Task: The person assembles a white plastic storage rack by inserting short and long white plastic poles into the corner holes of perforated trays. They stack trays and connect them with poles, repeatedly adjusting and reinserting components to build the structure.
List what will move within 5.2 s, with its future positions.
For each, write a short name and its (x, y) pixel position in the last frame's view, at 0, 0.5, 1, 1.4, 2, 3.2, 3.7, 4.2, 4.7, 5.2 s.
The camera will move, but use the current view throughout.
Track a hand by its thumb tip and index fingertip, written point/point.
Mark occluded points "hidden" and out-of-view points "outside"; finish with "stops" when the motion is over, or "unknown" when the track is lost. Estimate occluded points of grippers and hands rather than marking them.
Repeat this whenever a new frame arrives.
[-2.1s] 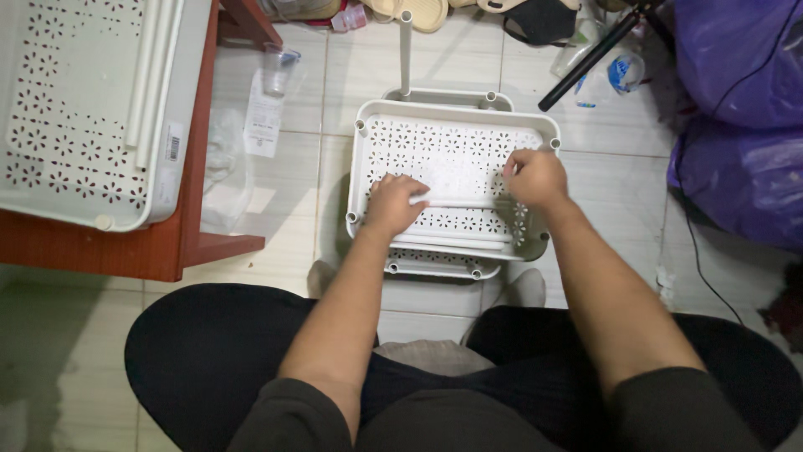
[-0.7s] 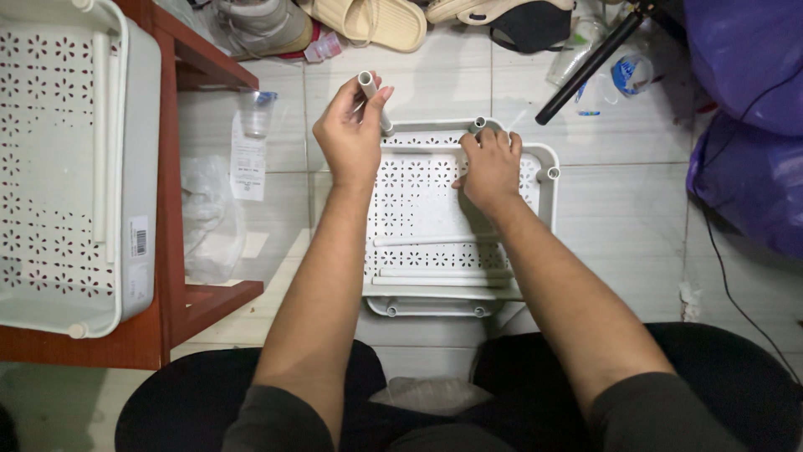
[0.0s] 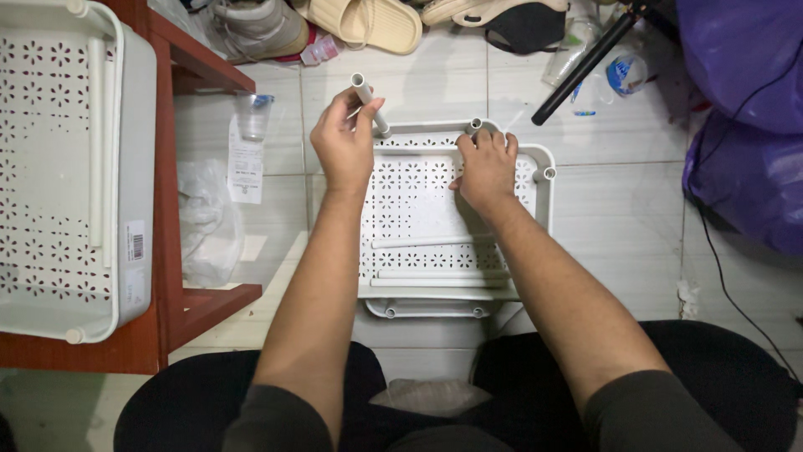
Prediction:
white perforated tray: (452, 221) (454, 220) (451, 222) (450, 220) (444, 219) (444, 219) (444, 206) (450, 188) (481, 141) (506, 141)
white perforated tray with wheels: (433, 308) (433, 308) (433, 308) (433, 308) (433, 308) (433, 308) (433, 308) (433, 308) (433, 308) (440, 276)
white plastic pole: (370, 105) (370, 104) (352, 92) (346, 75) (372, 151) (440, 241) (440, 241) (454, 233) (501, 200) (521, 207)
white plastic pole: (434, 241) (434, 241) (434, 241) (434, 241) (434, 241) (434, 241) (434, 241) (455, 241) (506, 207) (526, 215)
left hand: (377, 100)/(366, 88) (377, 99)/(362, 86) (368, 90)/(354, 81) (358, 76)/(336, 62) (369, 150)/(310, 127) (345, 202)/(310, 181) (354, 210)/(347, 196) (353, 199)/(347, 191) (383, 191)/(365, 170) (384, 177)/(383, 168)
right hand: (452, 185)/(462, 142) (452, 183)/(461, 140) (452, 183)/(462, 139) (454, 183)/(463, 139) (423, 179)/(413, 159) (525, 187)/(531, 168) (526, 208)/(544, 204) (587, 171)/(560, 164) (591, 177)/(585, 147) (512, 199)/(501, 181)

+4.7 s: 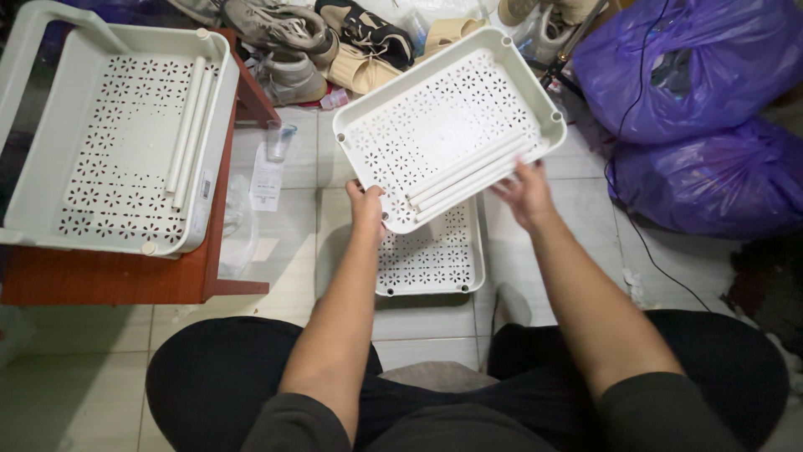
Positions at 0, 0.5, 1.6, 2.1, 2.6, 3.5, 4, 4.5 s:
white perforated tray: (448, 129) (465, 134) (513, 173) (511, 174) (516, 174) (477, 301) stops
white perforated tray with wheels: (424, 245) (425, 242) (369, 201) (380, 193) (392, 188) (379, 211) stops
white perforated tray with handle: (123, 141) (123, 141) (123, 141) (123, 141) (123, 141) (123, 141) (123, 141) (104, 122)
white plastic pole: (464, 163) (477, 171) (508, 172) (503, 159) (509, 160) (520, 165) stops
white plastic pole: (468, 171) (482, 178) (508, 165) (502, 154) (510, 153) (521, 157) stops
left hand: (379, 190)/(365, 178) (381, 177)/(378, 178) (323, 231)/(307, 213) (330, 221)/(325, 198) (344, 219)/(338, 193) (467, 206)/(471, 184) (419, 276)/(450, 232) (214, 200)/(194, 154)
right hand: (521, 156)/(517, 148) (474, 189)/(466, 183) (505, 219)/(500, 218) (503, 220)/(497, 221) (494, 228)/(488, 228) (427, 172)/(405, 181) (476, 160)/(441, 176) (599, 155)/(553, 179)

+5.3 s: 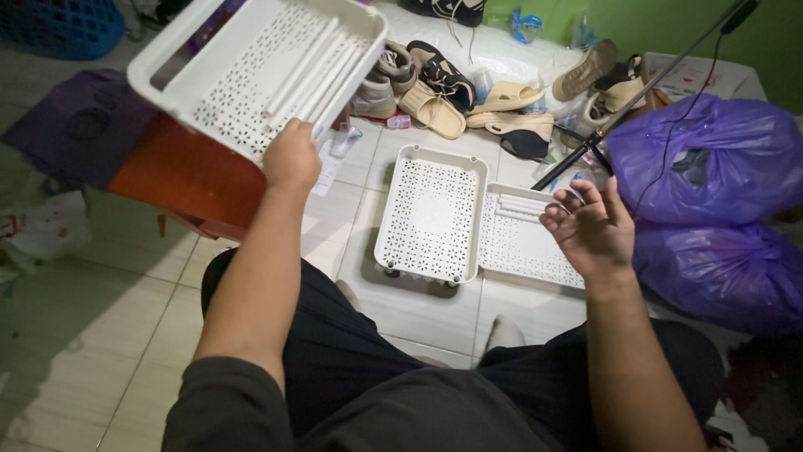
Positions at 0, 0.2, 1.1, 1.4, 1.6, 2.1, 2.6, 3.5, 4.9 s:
white perforated tray with handle: (270, 69) (316, 64) (486, 162) (466, 183) (456, 196) (448, 207) stops
white plastic pole: hidden hidden (451, 201) (435, 220) (427, 230) (418, 243) (421, 249) (485, 217) (475, 202)
white plastic pole: hidden hidden (483, 184) (461, 198) (452, 201) (445, 206) (456, 199) stops
white plastic pole: hidden hidden (471, 139) (453, 168) (444, 181) (438, 193) stops
white plastic pole: hidden hidden (468, 146) (450, 174) (440, 189) (435, 199) stops
left hand: (312, 142)/(312, 135) (341, 143)/(341, 134) (424, 218)/(436, 212) (409, 230)/(415, 231) (407, 240)/(410, 241) (404, 252)/(407, 252) (407, 244)/(413, 239) (470, 224)/(467, 218) (459, 192)/(451, 191)
right hand: (616, 181)/(579, 185) (608, 184)/(571, 189) (553, 227)/(558, 215) (525, 247)/(530, 233) (514, 256)/(513, 243) (504, 263)/(509, 264) (505, 244)/(526, 239) (521, 209)/(511, 204) (519, 206)/(519, 202)

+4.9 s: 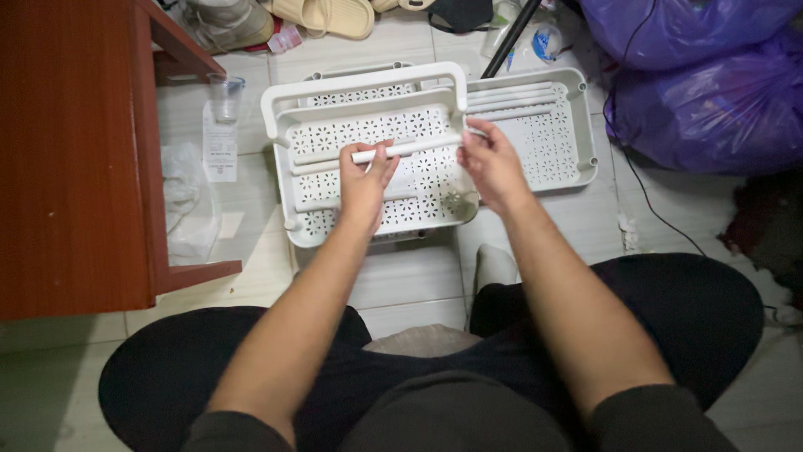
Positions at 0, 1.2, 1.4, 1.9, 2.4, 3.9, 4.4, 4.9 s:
white plastic pole: (408, 148) (527, 181) (525, 182) (521, 176) (511, 135) stops
white plastic pole: (355, 202) (358, 204) (363, 190) (391, 164) (421, 100) (536, 142) (514, 144) (514, 144)
white plastic pole: (339, 154) (339, 154) (339, 154) (339, 154) (339, 154) (339, 154) (359, 144) (391, 99)
left hand: (380, 147)/(371, 146) (355, 210)/(361, 201) (359, 205)/(369, 192) (387, 193)/(389, 180) (408, 162)/(405, 145) (349, 188)/(343, 153) (340, 189)/(341, 170) (372, 160)/(368, 147)
right hand: (468, 136)/(468, 127) (519, 174)/(516, 177) (514, 176)/(509, 180) (506, 175)/(506, 178) (506, 95)/(507, 94) (513, 153)/(504, 160) (491, 175)/(487, 178) (512, 98)/(519, 92)

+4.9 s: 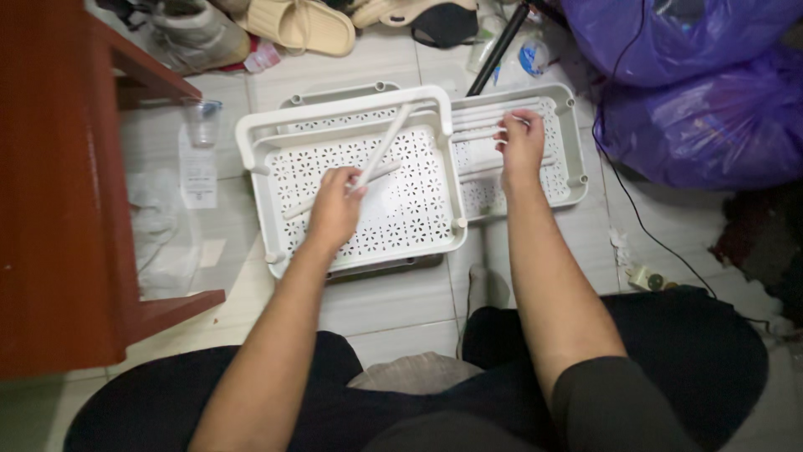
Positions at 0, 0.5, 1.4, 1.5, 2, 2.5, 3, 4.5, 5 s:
white perforated tray with handle: (356, 186) (356, 186) (356, 186) (356, 186) (356, 186) (356, 186) (356, 186) (379, 187) (387, 167)
white plastic pole: (380, 148) (427, 151) (517, 185) (510, 192) stops
white plastic pole: (339, 192) (339, 192) (346, 188) (349, 186) (373, 160) (430, 135) (537, 132) hidden hidden
left hand: (362, 189)/(357, 175) (394, 192)/(392, 175) (325, 223)/(325, 196) (325, 222)/(325, 199) (346, 207)/(343, 190) (404, 198)/(395, 186) (365, 199)/(362, 191) (292, 212)/(268, 188) (273, 192)/(242, 162)
right hand: (507, 119)/(514, 112) (410, 147)/(408, 145) (512, 175)/(504, 181) (501, 184)/(495, 188) (500, 174)/(500, 172) (421, 152)/(412, 132) (539, 121)/(536, 120) (465, 183)/(466, 169) (509, 171)/(509, 148)

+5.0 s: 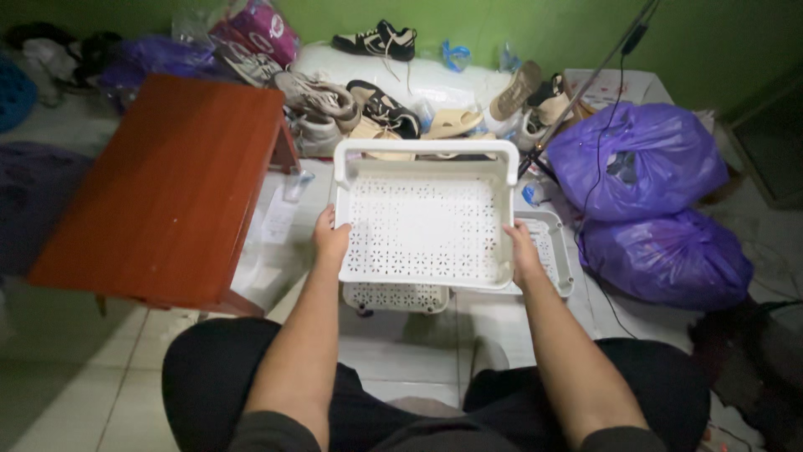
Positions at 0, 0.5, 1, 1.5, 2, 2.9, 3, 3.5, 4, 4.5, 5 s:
white perforated tray with handle: (425, 220) (431, 208) (412, 222) (415, 206) (402, 246) stops
left hand: (346, 225)/(331, 204) (310, 199)/(325, 196) (317, 206)/(334, 221) (338, 225)/(334, 203) (357, 262)/(326, 237) (356, 260)/(331, 233) (357, 261)/(331, 233) (369, 268)/(332, 233) (414, 289)/(416, 248) (414, 295)/(417, 248) (413, 296)/(415, 250)
right hand: (505, 226)/(505, 217) (508, 225)/(513, 209) (486, 212)/(493, 181) (516, 205)/(494, 194) (461, 264)/(473, 246) (453, 260)/(466, 243) (452, 262)/(466, 244) (458, 273)/(471, 251) (470, 251)/(474, 253) (476, 277)/(482, 261) (480, 263)/(487, 268)

